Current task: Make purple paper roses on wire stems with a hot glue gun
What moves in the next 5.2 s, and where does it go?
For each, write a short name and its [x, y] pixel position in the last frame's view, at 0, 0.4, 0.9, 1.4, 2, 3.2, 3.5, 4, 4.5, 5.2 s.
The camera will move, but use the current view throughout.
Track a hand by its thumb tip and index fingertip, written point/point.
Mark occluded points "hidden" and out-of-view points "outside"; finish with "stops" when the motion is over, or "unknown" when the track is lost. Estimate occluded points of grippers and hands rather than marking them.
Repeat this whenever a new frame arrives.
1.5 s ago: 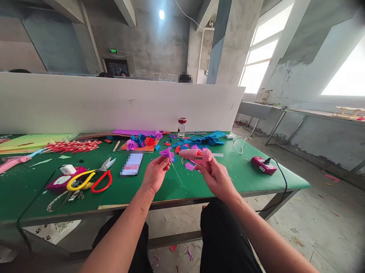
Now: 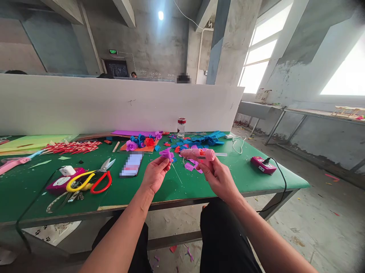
pink hot glue gun: [200, 155] [197, 158] [196, 160] [192, 161] [191, 160] [198, 152] [197, 154] [208, 154] [225, 159] [227, 164]
right hand: [187, 164]/[186, 160] [186, 168]/[183, 166] [183, 170]/[181, 168] [181, 171]/[184, 176] [180, 170]/[182, 173] [187, 158]/[183, 162] [187, 158]/[183, 166] [198, 158]/[195, 158] [212, 158]/[217, 169] [167, 155]/[162, 153]

